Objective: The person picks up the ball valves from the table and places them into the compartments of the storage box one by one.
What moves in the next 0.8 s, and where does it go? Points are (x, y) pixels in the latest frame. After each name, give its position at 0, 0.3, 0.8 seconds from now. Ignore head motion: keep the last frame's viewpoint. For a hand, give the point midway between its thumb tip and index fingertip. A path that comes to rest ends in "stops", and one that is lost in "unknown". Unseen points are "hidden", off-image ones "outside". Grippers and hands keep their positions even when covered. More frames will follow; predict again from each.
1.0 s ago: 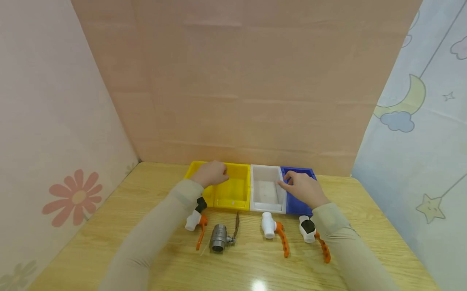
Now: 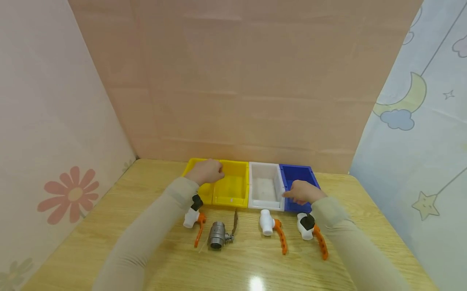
left hand: (222, 177) (221, 177) (211, 174)

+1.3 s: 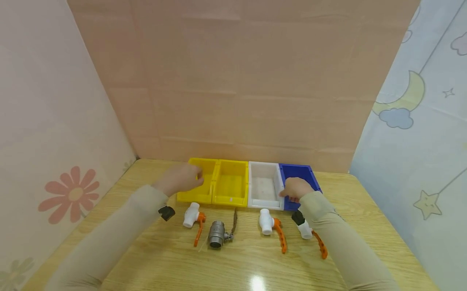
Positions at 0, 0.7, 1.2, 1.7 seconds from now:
left hand: (203, 183) (200, 207) (201, 215) (200, 221)

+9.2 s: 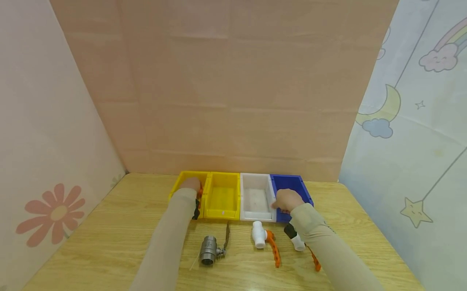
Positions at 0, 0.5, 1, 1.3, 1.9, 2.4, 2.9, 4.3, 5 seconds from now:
steel ball valve with lever: (212, 250) (212, 250) (212, 250) (212, 250) (212, 250) (212, 250) (215, 247) (215, 242) (223, 171)

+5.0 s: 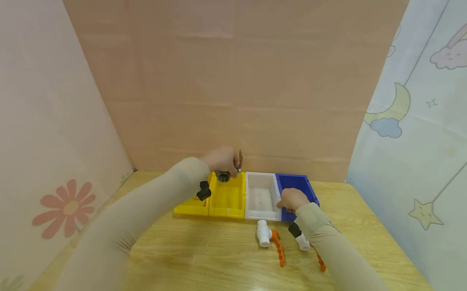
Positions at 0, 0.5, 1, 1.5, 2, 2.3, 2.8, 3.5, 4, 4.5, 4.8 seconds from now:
steel ball valve with lever: (228, 171) (230, 162) (230, 180) (230, 189) (229, 191) (229, 191) (231, 192) (229, 193) (232, 195) (233, 197) (233, 199)
left hand: (239, 177) (239, 166) (238, 184) (238, 194) (237, 196) (237, 196) (239, 197) (238, 198) (240, 200) (239, 203) (239, 204)

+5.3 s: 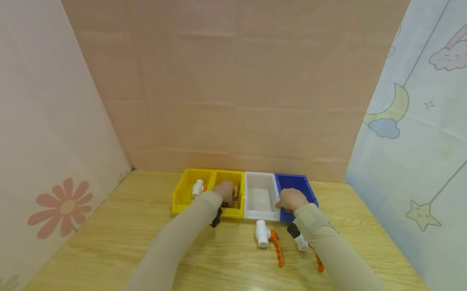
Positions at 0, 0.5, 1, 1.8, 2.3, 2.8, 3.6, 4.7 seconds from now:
left hand: (236, 207) (233, 208) (233, 207) (231, 206) (236, 191) (215, 188) (208, 207) (210, 211)

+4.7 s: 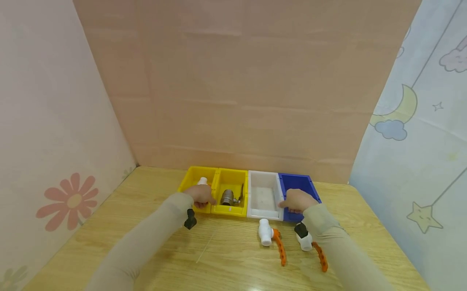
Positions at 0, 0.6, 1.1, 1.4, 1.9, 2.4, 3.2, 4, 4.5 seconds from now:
white plastic ball valve with orange handle: (268, 233) (268, 233) (268, 233) (268, 233) (268, 233) (268, 233) (267, 233) (268, 199) (268, 168)
right hand: (288, 212) (285, 211) (276, 224) (274, 231) (270, 237) (268, 240) (268, 240) (271, 208) (269, 175)

